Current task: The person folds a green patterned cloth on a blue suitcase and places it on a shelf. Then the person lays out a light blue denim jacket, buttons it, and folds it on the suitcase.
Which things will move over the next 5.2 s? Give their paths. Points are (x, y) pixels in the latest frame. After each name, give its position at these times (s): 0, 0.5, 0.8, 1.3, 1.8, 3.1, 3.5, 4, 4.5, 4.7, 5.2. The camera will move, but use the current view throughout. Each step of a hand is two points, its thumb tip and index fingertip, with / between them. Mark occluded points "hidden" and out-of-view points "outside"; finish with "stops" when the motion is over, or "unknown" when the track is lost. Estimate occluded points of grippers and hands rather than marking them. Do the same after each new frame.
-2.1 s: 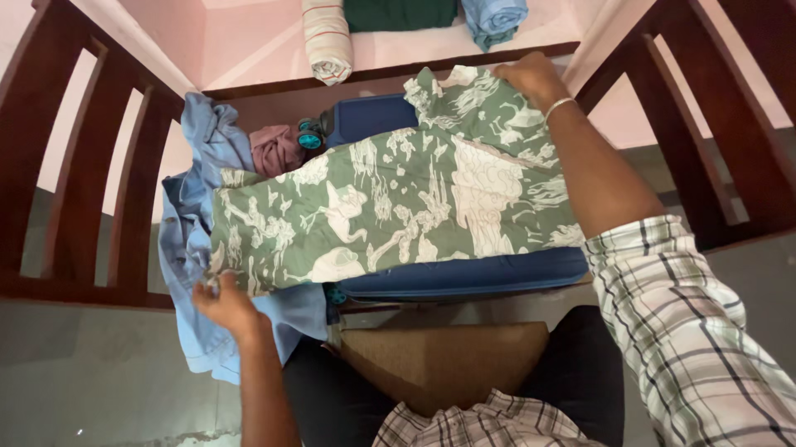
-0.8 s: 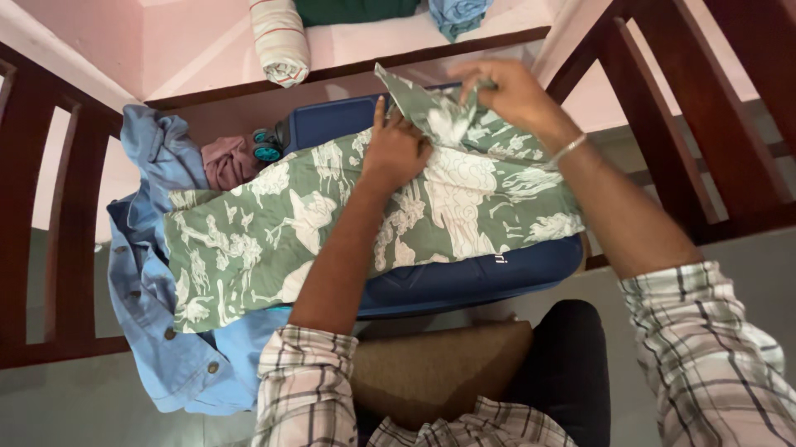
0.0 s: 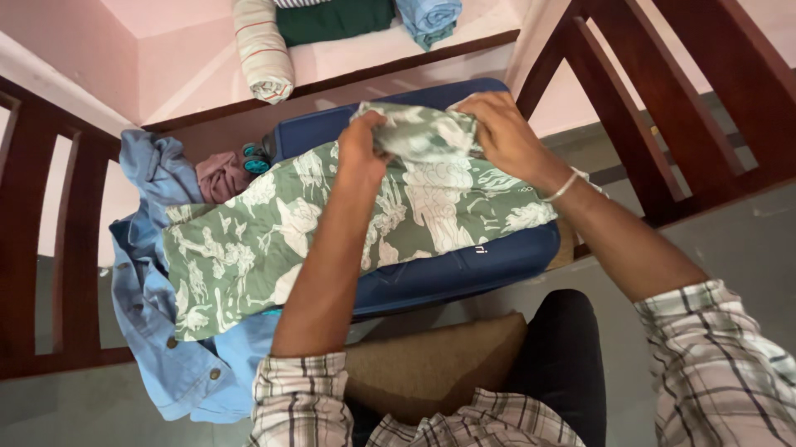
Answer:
green and white patterned cloth: (373, 211) (379, 211) (373, 211) (364, 214) (367, 213) (358, 213) (357, 211) (355, 217) (356, 220) (359, 215) (355, 212)
left hand: (379, 118)/(381, 117) (376, 172)/(354, 123) (409, 166)/(390, 134) (414, 200)/(391, 167) (488, 188)/(473, 151) (537, 219)/(532, 175) (503, 223)/(507, 204) (491, 164)/(480, 154) (507, 175)/(508, 170) (509, 176)/(506, 173) (532, 180)/(502, 186)
right hand: (480, 124)/(458, 111) (469, 162)/(454, 146) (406, 165)/(399, 139) (454, 132)/(470, 98) (617, 205)/(586, 205) (560, 181)/(556, 167) (518, 227)/(523, 192) (510, 228)/(512, 206) (517, 222)/(524, 209) (518, 220)/(558, 192) (500, 230)/(530, 193)

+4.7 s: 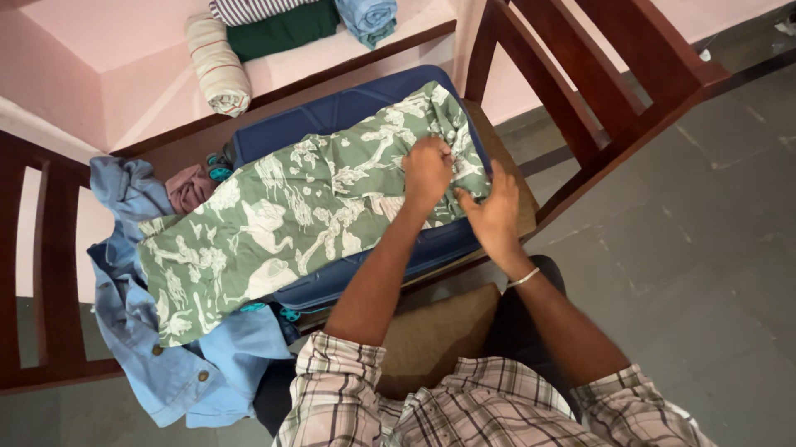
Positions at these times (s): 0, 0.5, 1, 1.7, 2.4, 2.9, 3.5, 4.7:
green and white patterned cloth: (316, 207) (310, 203) (304, 210) (298, 209) (289, 212) (294, 216) (296, 209) (297, 206)
left hand: (450, 155)/(447, 152) (468, 154)/(445, 165) (433, 150)/(410, 144) (431, 156)/(427, 165) (423, 131)/(390, 116) (418, 120)/(405, 129) (407, 145)/(386, 120) (406, 137)/(394, 117)
right hand: (462, 192)/(491, 161) (446, 203)/(464, 164) (454, 214)/(441, 173) (432, 218)/(434, 179) (414, 218)/(416, 190) (421, 208)/(442, 174) (413, 214)/(412, 180) (406, 303)/(400, 277)

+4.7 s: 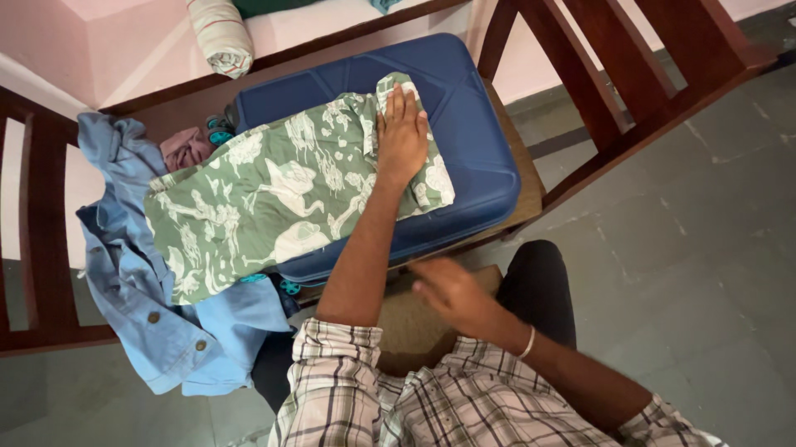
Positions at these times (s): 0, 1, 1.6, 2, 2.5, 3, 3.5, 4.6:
green and white patterned cloth: (302, 181) (323, 182) (311, 189) (303, 193) (312, 188) (312, 184) (322, 183) (321, 185)
left hand: (420, 115)/(407, 93) (433, 121)/(406, 99) (396, 149)/(370, 121) (408, 108)/(393, 98) (405, 115)/(385, 91) (396, 116)/(385, 113) (416, 125)/(382, 98) (382, 143)/(372, 129)
right hand: (416, 286)/(410, 260) (429, 191)/(432, 159) (407, 168)/(402, 134) (392, 191)/(390, 160) (394, 310)/(387, 271) (411, 194)/(428, 170) (414, 209)/(414, 167) (387, 221)/(392, 179)

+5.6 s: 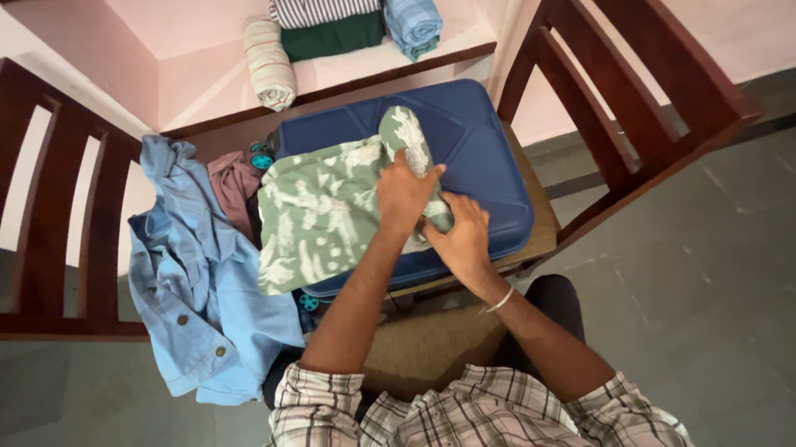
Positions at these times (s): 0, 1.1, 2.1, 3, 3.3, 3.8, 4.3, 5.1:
green and white patterned cloth: (352, 201) (364, 196) (364, 195) (354, 204) (351, 200) (355, 197) (366, 192) (363, 196)
left hand: (439, 170)/(402, 157) (342, 142)/(339, 145) (384, 140)/(381, 138) (403, 146)/(386, 124) (393, 151)/(383, 137) (419, 161)/(383, 144) (394, 168)/(385, 135) (387, 146)/(379, 129)
right hand: (424, 223)/(439, 198) (432, 220)/(430, 189) (426, 219)/(422, 186) (390, 280)/(389, 246) (433, 219)/(443, 199) (401, 229)/(412, 196) (377, 250)/(383, 205) (405, 298)/(402, 288)

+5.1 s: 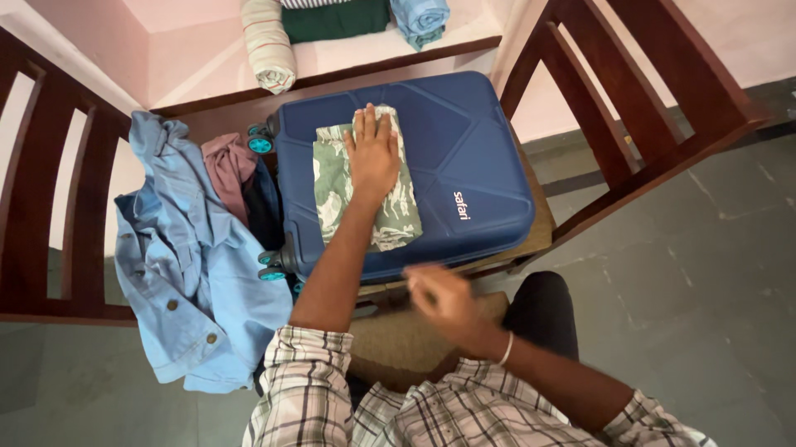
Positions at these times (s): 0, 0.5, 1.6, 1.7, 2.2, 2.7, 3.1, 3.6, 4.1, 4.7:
green and white patterned cloth: (367, 181) (367, 183) (365, 186) (366, 187) (357, 188) (359, 188) (362, 197) (364, 196) (354, 181) (357, 193)
left hand: (395, 132)/(387, 113) (405, 139)/(374, 140) (383, 154)/(368, 133) (384, 156)/(369, 133) (377, 154)/(371, 138) (369, 137)/(354, 116) (361, 133)/(348, 113) (361, 135)/(349, 117) (359, 133)/(348, 113) (358, 130)/(345, 106)
right hand: (411, 285)/(408, 274) (393, 224)/(410, 196) (386, 302)/(377, 272) (389, 302)/(382, 276) (351, 253)/(369, 191) (362, 253)/(352, 228) (382, 315)/(379, 297) (391, 184)/(394, 160) (356, 233)/(342, 199) (374, 285)/(363, 257)

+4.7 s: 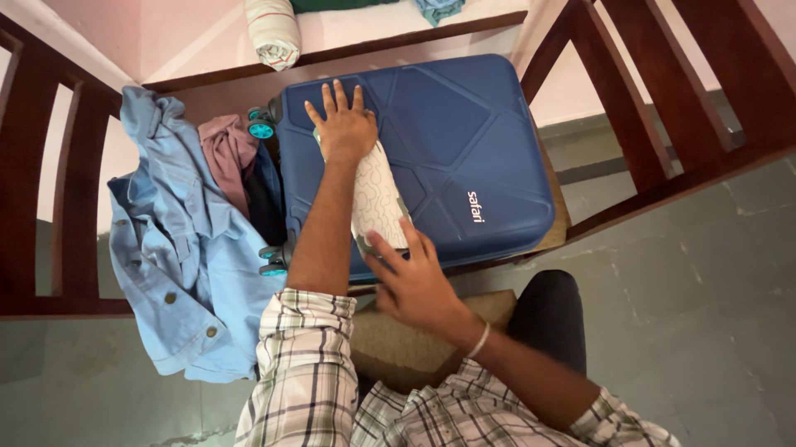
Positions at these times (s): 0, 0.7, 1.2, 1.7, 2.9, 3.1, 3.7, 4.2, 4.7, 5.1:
green and white patterned cloth: (367, 184) (363, 175) (365, 173) (368, 184) (372, 188) (375, 192) (393, 144) (399, 168) (359, 121) (258, 20)
left hand: (368, 112)/(356, 85) (369, 112)/(357, 84) (382, 114)/(359, 82) (380, 111)/(358, 82) (346, 90)/(333, 68) (329, 82)/(317, 66) (391, 168)/(401, 147) (398, 217)/(402, 198) (352, 156)/(353, 148) (257, 42)/(266, 42)
right hand: (383, 287)/(373, 257) (349, 231)/(360, 175) (361, 237)/(348, 189) (385, 277)/(375, 247) (363, 169)/(368, 164) (367, 170)/(365, 162) (401, 126)/(394, 111) (417, 102)/(401, 102) (415, 79)/(397, 90) (405, 132)/(392, 131)

